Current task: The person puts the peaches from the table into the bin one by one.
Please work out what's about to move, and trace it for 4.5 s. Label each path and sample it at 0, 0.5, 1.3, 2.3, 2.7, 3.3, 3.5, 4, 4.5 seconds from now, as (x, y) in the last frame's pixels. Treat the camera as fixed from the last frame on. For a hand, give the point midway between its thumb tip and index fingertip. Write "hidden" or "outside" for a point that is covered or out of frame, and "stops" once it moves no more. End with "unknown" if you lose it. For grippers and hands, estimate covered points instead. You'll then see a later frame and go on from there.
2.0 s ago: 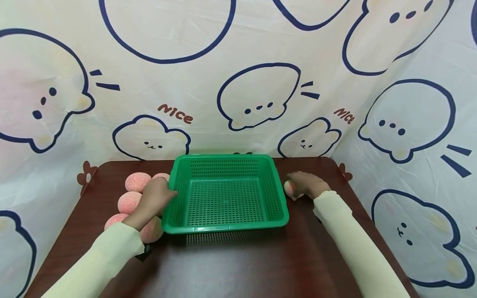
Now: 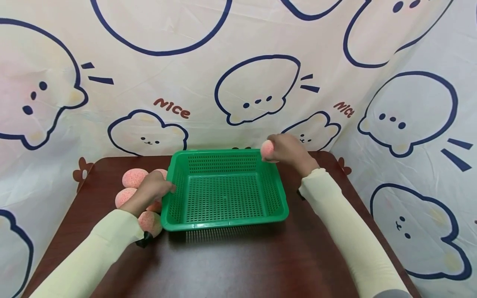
pink peach: (269, 151) (236, 154) (201, 165) (190, 174) (191, 177) stops
right hand: (262, 154) (228, 158) (194, 167) (181, 176) (182, 179) (182, 178) (182, 179) (183, 175) (192, 165)

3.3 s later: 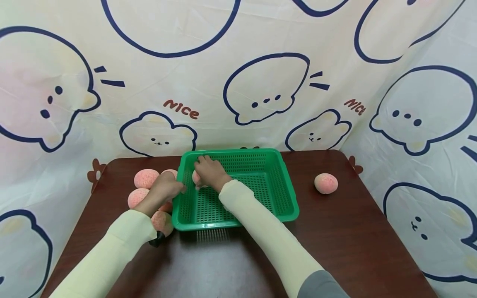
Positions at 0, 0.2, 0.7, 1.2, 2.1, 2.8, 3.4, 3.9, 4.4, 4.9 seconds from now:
right hand: (192, 178) (192, 179) (192, 175) (201, 165) (233, 151) (260, 150) (291, 155) (310, 169) (316, 185) (316, 184)

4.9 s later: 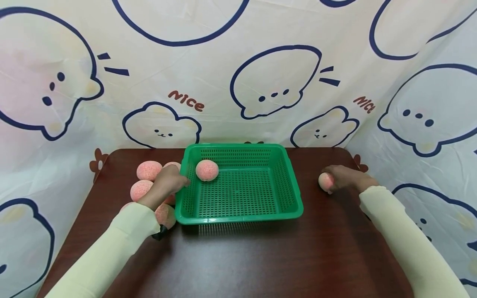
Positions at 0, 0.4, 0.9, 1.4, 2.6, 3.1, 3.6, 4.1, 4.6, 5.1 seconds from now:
pink peach: (328, 181) (327, 181) (324, 174) (316, 164) (301, 146) (289, 142) (274, 141) (260, 143) (245, 148) (236, 153)
right hand: (320, 182) (319, 183) (316, 176) (309, 165) (293, 148) (280, 144) (266, 143) (252, 145) (239, 150) (229, 156)

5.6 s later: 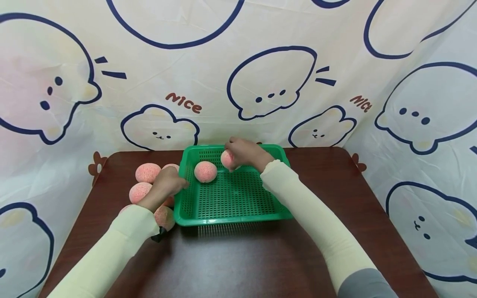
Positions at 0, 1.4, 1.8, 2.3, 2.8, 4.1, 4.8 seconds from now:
pink peach: (230, 160) (226, 170) stops
right hand: (222, 162) (218, 172) (219, 173) (219, 172) (220, 172) (282, 161) (276, 172)

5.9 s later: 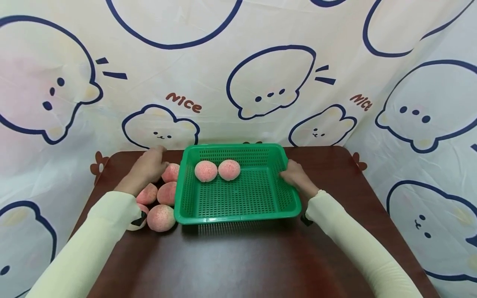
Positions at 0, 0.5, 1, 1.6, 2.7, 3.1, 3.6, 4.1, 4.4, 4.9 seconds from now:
pink peach: (171, 173) (171, 173) (174, 172) (175, 172) (177, 145) (192, 142) (218, 143) (237, 147) (245, 152) (253, 159)
left hand: (164, 157) (175, 165) (177, 173) (175, 173) (177, 144) (188, 145) (215, 146) (234, 150) (240, 156) (245, 163)

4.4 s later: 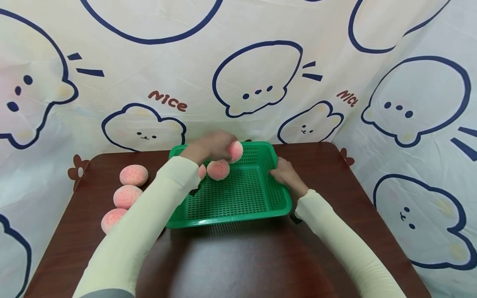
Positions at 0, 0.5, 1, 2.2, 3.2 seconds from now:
pink peach: (233, 151) (242, 159) (243, 163) (243, 168) (241, 168)
left hand: (228, 156) (234, 163) (237, 163) (239, 170) (237, 163)

